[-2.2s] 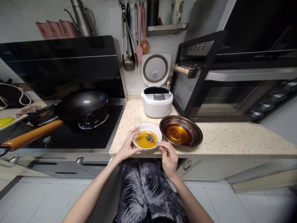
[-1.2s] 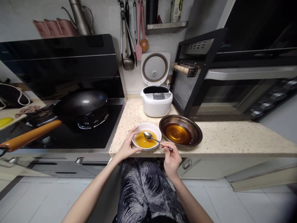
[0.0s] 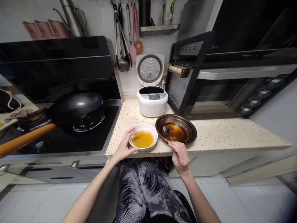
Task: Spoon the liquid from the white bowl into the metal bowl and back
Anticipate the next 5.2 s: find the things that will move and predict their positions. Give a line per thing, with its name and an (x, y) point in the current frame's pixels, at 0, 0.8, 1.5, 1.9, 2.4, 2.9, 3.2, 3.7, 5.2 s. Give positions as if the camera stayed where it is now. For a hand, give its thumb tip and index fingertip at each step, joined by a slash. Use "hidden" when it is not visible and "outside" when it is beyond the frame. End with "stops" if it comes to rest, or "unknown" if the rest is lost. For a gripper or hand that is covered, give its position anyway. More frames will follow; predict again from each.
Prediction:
metal spoon: (170, 138) (167, 136) (150, 142) (149, 142) (156, 137) (170, 134) (171, 135) (169, 138) (150, 142)
right hand: (172, 148)/(168, 144) (174, 148)/(171, 145) (156, 145)/(152, 146) (158, 145)/(154, 145) (167, 143)/(164, 143) (179, 140)/(176, 139) (174, 144)/(171, 142) (171, 150)/(164, 146) (156, 146)/(152, 146)

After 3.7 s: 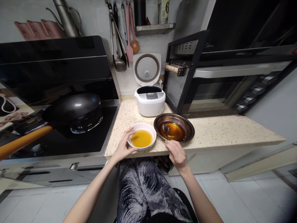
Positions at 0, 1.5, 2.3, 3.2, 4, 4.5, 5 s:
metal spoon: (168, 136) (149, 142) (150, 140) (167, 133) (167, 136) (169, 135) (154, 139)
right hand: (170, 149)/(162, 145) (155, 145)/(151, 145) (160, 143)/(157, 144) (178, 139)/(175, 138) (169, 148)/(162, 143) (172, 144)/(169, 142) (161, 148)/(157, 147)

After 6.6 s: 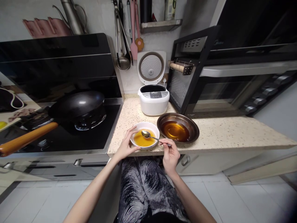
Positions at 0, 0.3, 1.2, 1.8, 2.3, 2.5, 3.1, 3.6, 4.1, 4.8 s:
metal spoon: (154, 138) (161, 134) (169, 136) (172, 135) (154, 140) (152, 140) (151, 139) (155, 138) (165, 133) (171, 135)
right hand: (165, 142)/(161, 143) (172, 140)/(169, 141) (171, 148)/(164, 144) (176, 145)/(172, 142) (159, 147)/(155, 145) (158, 145)/(154, 144) (159, 144)/(155, 145) (164, 144)/(160, 144) (176, 139)/(173, 139) (173, 144)/(168, 140)

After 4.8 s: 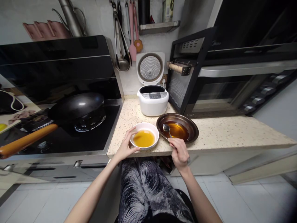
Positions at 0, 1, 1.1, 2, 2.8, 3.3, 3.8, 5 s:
metal spoon: (170, 135) (161, 138) (157, 139) (150, 140) (163, 133) (172, 133) (168, 135) (151, 141)
right hand: (172, 145)/(167, 140) (169, 148)/(165, 146) (164, 148)/(159, 146) (160, 143)/(156, 143) (176, 140)/(172, 139) (180, 141)/(177, 139) (172, 148)/(163, 144) (157, 146)/(153, 145)

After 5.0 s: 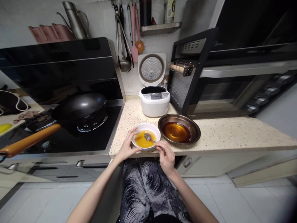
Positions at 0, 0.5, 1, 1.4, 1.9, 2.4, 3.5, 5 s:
metal spoon: (153, 141) (152, 140) (156, 139) (166, 134) (173, 135) (171, 136) (173, 136) (152, 142)
right hand: (159, 147)/(155, 146) (160, 146)/(156, 146) (166, 145)/(162, 145) (177, 142)/(173, 142) (180, 142)/(177, 141) (174, 146)/(169, 143) (176, 147)/(172, 142) (160, 149)/(156, 149)

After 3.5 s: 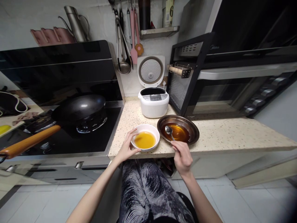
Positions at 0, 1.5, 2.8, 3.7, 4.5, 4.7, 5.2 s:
metal spoon: (172, 137) (152, 142) (169, 138) (153, 141) (149, 143) (149, 142) (153, 140)
right hand: (175, 148)/(171, 143) (159, 150)/(155, 150) (175, 150)/(166, 144) (160, 149)/(156, 149) (158, 147)/(154, 148) (159, 147)/(155, 147) (163, 145)/(160, 145)

